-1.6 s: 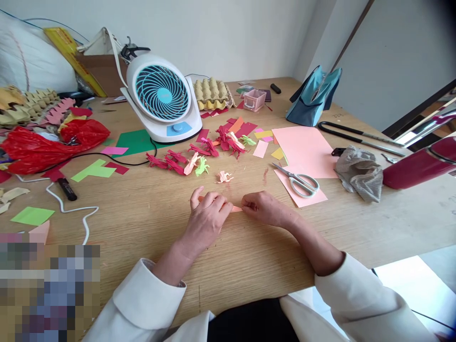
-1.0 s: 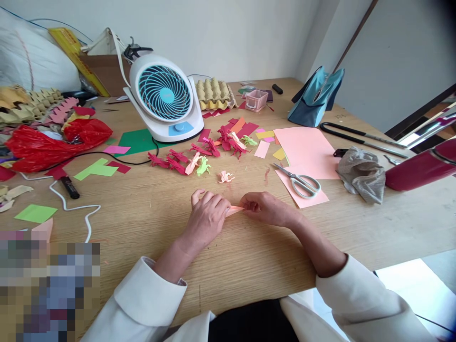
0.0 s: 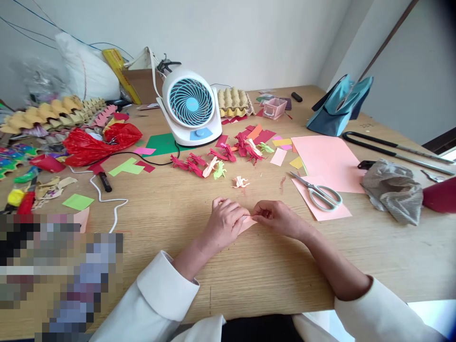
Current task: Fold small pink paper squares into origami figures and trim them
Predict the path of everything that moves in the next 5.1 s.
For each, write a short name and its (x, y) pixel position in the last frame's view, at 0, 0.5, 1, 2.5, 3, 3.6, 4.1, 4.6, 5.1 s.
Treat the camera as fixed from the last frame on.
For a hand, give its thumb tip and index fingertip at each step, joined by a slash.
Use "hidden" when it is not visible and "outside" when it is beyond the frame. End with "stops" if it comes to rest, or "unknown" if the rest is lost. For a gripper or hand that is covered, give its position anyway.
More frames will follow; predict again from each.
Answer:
small pink folded paper: (246, 222) (243, 222) (243, 222) (242, 222) (245, 222) (237, 219) stops
left hand: (242, 214)/(247, 220) (243, 213)/(241, 218) (243, 213)/(240, 218) (237, 215)/(237, 216) (239, 227)/(254, 218) (253, 246)/(250, 220) stops
right hand: (255, 218)/(256, 220) (255, 216)/(256, 218) (253, 216)/(256, 219) (261, 226)/(255, 214) stops

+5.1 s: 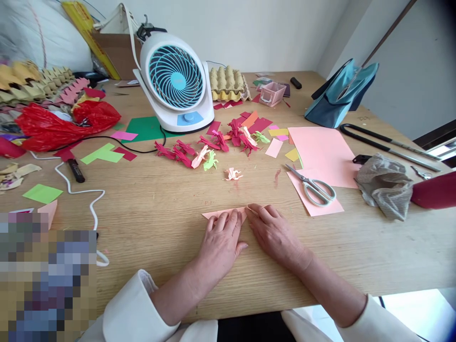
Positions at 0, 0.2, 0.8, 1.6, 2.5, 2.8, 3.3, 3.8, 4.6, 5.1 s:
small pink folded paper: (227, 214) (227, 212) (231, 218) (232, 222) (222, 206) (222, 210) (221, 216) (223, 215) (224, 205) (222, 204)
left hand: (245, 240)/(245, 216) (250, 240)/(246, 212) (238, 247)/(232, 222) (222, 222)/(217, 216) (228, 204)/(226, 202) (229, 205)/(226, 206) (229, 206)/(222, 212) (214, 193)/(217, 203) (223, 200)/(216, 207) (217, 197)/(213, 204)
right hand: (253, 225)/(244, 214) (251, 225)/(244, 215) (253, 223)/(246, 213) (254, 223)/(246, 216) (229, 209)/(234, 214) (227, 212)/(233, 218) (226, 215)/(233, 224) (228, 212)/(238, 222) (227, 215)/(235, 220) (227, 216)/(239, 223)

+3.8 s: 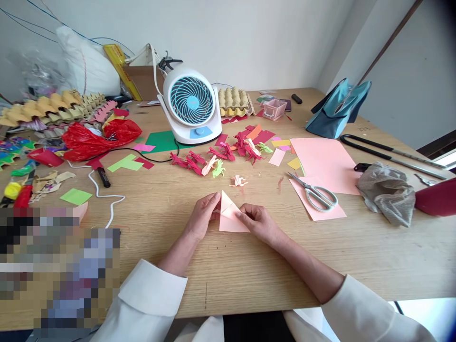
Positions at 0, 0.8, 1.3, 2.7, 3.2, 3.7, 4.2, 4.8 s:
small pink folded paper: (230, 216) (232, 207) (229, 206) (237, 211) stops
left hand: (223, 195)/(225, 205) (230, 202)/(224, 209) (226, 199)/(221, 206) (219, 193)/(232, 204) (234, 207)/(232, 215) (234, 211)/(233, 216) (234, 210)/(234, 213) (233, 209)/(230, 214)
right hand: (235, 213)/(244, 223) (234, 216)/(241, 222) (234, 217)/(244, 224) (247, 202)/(251, 206) (243, 206)/(245, 204) (238, 210)/(245, 213) stops

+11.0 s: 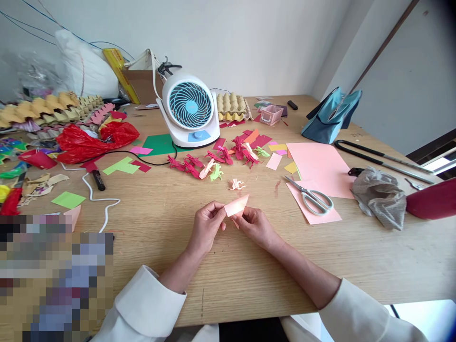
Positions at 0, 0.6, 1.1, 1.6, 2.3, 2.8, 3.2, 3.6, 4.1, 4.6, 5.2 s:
small pink folded paper: (237, 206) (238, 206) (237, 207) (237, 209) (235, 210) (237, 211) (236, 212) (233, 216) (233, 217) stops
left hand: (229, 209)/(228, 215) (229, 207)/(230, 212) (232, 209)/(228, 216) (235, 212)/(231, 216) (234, 211)/(229, 219) (236, 215)/(230, 214) (232, 216)/(227, 212) (235, 220)/(226, 224) stops
right hand: (232, 216)/(239, 226) (233, 213)/(240, 224) (231, 216)/(239, 225) (231, 217)/(237, 224) (229, 223)/(235, 227) stops

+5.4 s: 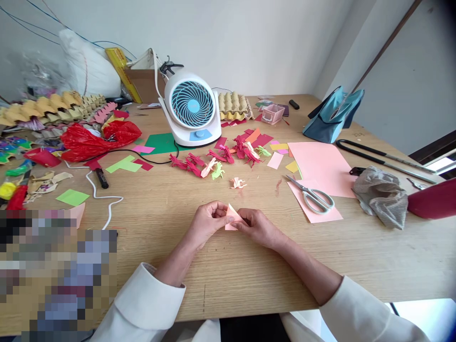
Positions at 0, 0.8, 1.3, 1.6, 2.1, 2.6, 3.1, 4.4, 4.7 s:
small pink folded paper: (232, 218) (233, 220) (232, 221) (233, 223) (236, 213) (237, 213) (237, 215) (231, 206) (230, 208)
left hand: (238, 218)/(231, 213) (235, 214)/(228, 209) (231, 207)/(229, 211) (235, 211)/(229, 217) (235, 211)/(229, 220) (234, 210)/(229, 218) (233, 210)/(226, 219) (227, 203)/(225, 207) (227, 203)/(224, 208)
right hand: (233, 223)/(246, 228) (233, 226)/(243, 230) (233, 226)/(244, 230) (234, 227)/(242, 231) (233, 219)/(246, 223) (235, 211)/(242, 220) (238, 209)/(242, 217) (311, 196)/(313, 194) (310, 196)/(314, 195)

